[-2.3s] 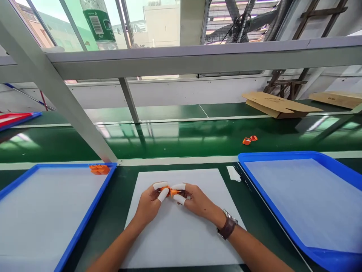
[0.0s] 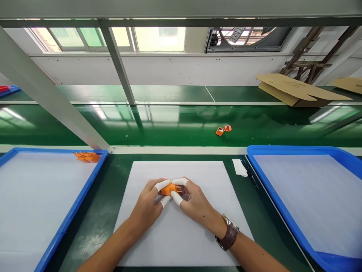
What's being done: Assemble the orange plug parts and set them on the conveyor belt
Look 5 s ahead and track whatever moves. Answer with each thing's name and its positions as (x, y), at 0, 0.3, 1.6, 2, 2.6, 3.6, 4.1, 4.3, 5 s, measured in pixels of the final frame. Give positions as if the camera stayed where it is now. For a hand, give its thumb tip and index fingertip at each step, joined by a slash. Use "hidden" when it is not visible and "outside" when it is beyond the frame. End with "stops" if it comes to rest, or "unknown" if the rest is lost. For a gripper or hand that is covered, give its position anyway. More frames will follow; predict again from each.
orange plug: (170, 190) (166, 184) (60, 167) (64, 164) (71, 157) stops
orange plug: (223, 131) (223, 131) (223, 131) (223, 131) (198, 128) (201, 227) (169, 196) (168, 194) (170, 189)
left hand: (166, 194)/(172, 182) (164, 191)/(166, 177) (71, 168)/(65, 166) (95, 145)/(93, 140) (182, 135)/(177, 126) (172, 191)/(173, 178) (168, 191)/(169, 184) (166, 191)/(168, 186) (167, 194)/(169, 181)
right hand: (175, 194)/(170, 184) (183, 181)/(175, 178) (181, 193)/(171, 192) (181, 192)/(172, 191) (180, 188)/(174, 188) (182, 190)/(175, 181) (177, 190)/(175, 179) (173, 191)/(174, 187) (175, 192)/(172, 185)

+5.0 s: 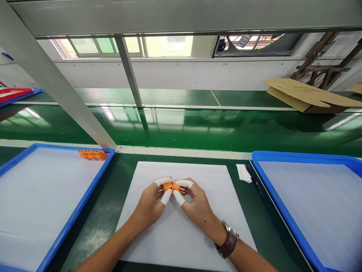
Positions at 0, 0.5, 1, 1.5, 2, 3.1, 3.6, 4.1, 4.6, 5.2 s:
orange plug: (171, 187) (173, 188) (172, 186) (175, 186) (175, 187) (172, 190) (172, 190) (168, 184) (171, 189) (102, 162)
left hand: (169, 193)/(171, 181) (170, 194)/(174, 181) (169, 193)/(175, 184) (170, 195)/(176, 181) (169, 195)/(175, 183) (170, 198)/(175, 185) (172, 196)/(178, 185) (169, 191)/(170, 176) (172, 198)/(174, 181) (111, 167)/(102, 153)
right hand: (177, 192)/(174, 185) (178, 193)/(174, 188) (177, 193)/(175, 190) (178, 192)/(176, 186) (179, 193)/(176, 187) (178, 197)/(173, 190) (179, 196)/(173, 190) (182, 186)/(175, 181) (177, 195)/(173, 188) (179, 194)/(172, 193)

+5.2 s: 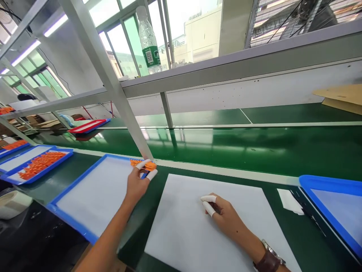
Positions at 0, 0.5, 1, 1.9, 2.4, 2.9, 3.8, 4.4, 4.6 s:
orange plug: (149, 166) (126, 165) (130, 161) stops
left hand: (154, 171)/(148, 160) (131, 169)/(129, 163) (126, 161)/(122, 153) (207, 192)/(214, 189) (197, 214)/(212, 221) (201, 213)/(209, 210) (197, 211)/(205, 203) (196, 195)/(199, 195) (204, 179)/(204, 176)
right hand: (207, 204)/(200, 202) (206, 207)/(198, 203) (207, 207)/(198, 203) (209, 208)/(204, 210) (207, 201)/(201, 199) (216, 195)/(210, 190) (215, 194)/(210, 195) (220, 190)/(215, 192) (220, 191)/(215, 191)

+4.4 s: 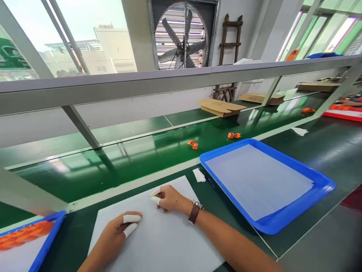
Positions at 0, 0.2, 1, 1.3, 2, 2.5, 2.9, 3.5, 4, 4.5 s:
orange plug: (194, 145) (194, 145) (185, 144) (179, 153) (123, 224) (125, 225) (129, 222) (133, 223) (133, 225) (120, 229)
left hand: (136, 223)/(140, 220) (141, 198)/(142, 194) (185, 146)/(184, 148) (176, 160)/(174, 155) (125, 230)/(132, 211) (130, 230)/(135, 214) (136, 233)/(137, 212) (138, 232)/(138, 216) (138, 233)/(139, 217) (129, 232)/(130, 215)
right hand: (157, 201)/(154, 205) (157, 202)/(154, 204) (158, 208)/(155, 205) (157, 205)/(156, 205) (144, 207)/(141, 200) (139, 227)/(139, 213) (143, 223)/(138, 213) (145, 227)/(138, 223) (140, 227)/(137, 225) (151, 216)/(148, 216)

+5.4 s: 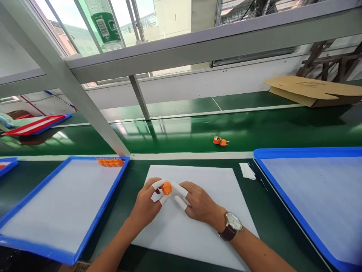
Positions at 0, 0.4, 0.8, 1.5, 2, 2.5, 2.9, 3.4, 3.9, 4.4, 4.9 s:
orange plug: (167, 188) (132, 171) (111, 170) (114, 168) stops
orange plug: (221, 141) (221, 141) (221, 141) (221, 141) (219, 157) (216, 180) (183, 184) (174, 177) (174, 175) (175, 175) (178, 176)
left hand: (167, 193)/(168, 182) (135, 174)/(131, 166) (116, 173)/(111, 172) (158, 158)/(157, 152) unknown
right hand: (182, 197)/(174, 195) (189, 193)/(187, 198) (186, 191)/(185, 193) (183, 195)/(184, 190) (181, 197)/(183, 188) (193, 181)/(186, 177) (184, 188)/(182, 185) (186, 188)/(177, 177) (185, 188)/(178, 182) (180, 185)/(181, 183) (187, 188)/(180, 179)

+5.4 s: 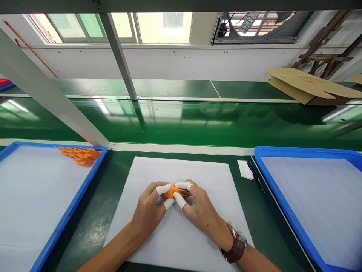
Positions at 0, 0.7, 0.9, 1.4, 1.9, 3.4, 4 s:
orange plug: (173, 192) (175, 191) (178, 195) (176, 189) (175, 191) (51, 178) (49, 180)
left hand: (171, 196)/(173, 187) (171, 195)/(174, 185) (173, 198)/(177, 186) (173, 200)/(170, 183) (173, 197)/(175, 182) (57, 176)/(47, 167) (167, 179)/(173, 173)
right hand: (179, 196)/(173, 189) (177, 196)/(176, 189) (183, 185)/(180, 188) (184, 187)/(177, 184) (183, 188)/(175, 183) (182, 197)/(178, 191) (174, 197)/(170, 192)

